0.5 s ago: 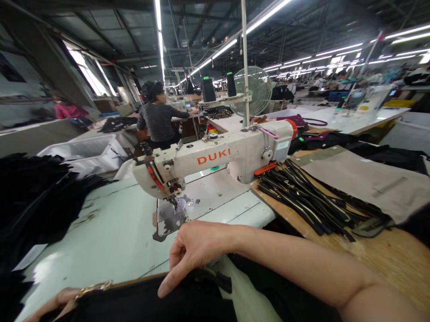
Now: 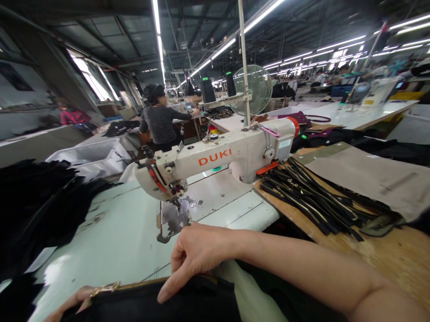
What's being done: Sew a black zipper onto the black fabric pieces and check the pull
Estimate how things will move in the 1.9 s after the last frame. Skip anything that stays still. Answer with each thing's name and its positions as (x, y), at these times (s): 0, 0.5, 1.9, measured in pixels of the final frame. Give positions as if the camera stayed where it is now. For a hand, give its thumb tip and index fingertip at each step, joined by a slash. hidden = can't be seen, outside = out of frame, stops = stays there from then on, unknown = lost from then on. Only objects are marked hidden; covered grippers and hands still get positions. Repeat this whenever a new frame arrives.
black fabric piece with gold zipper: (144, 304) (144, 319) outside
right hand: (161, 317)/(187, 285) (163, 317)/(182, 291) outside

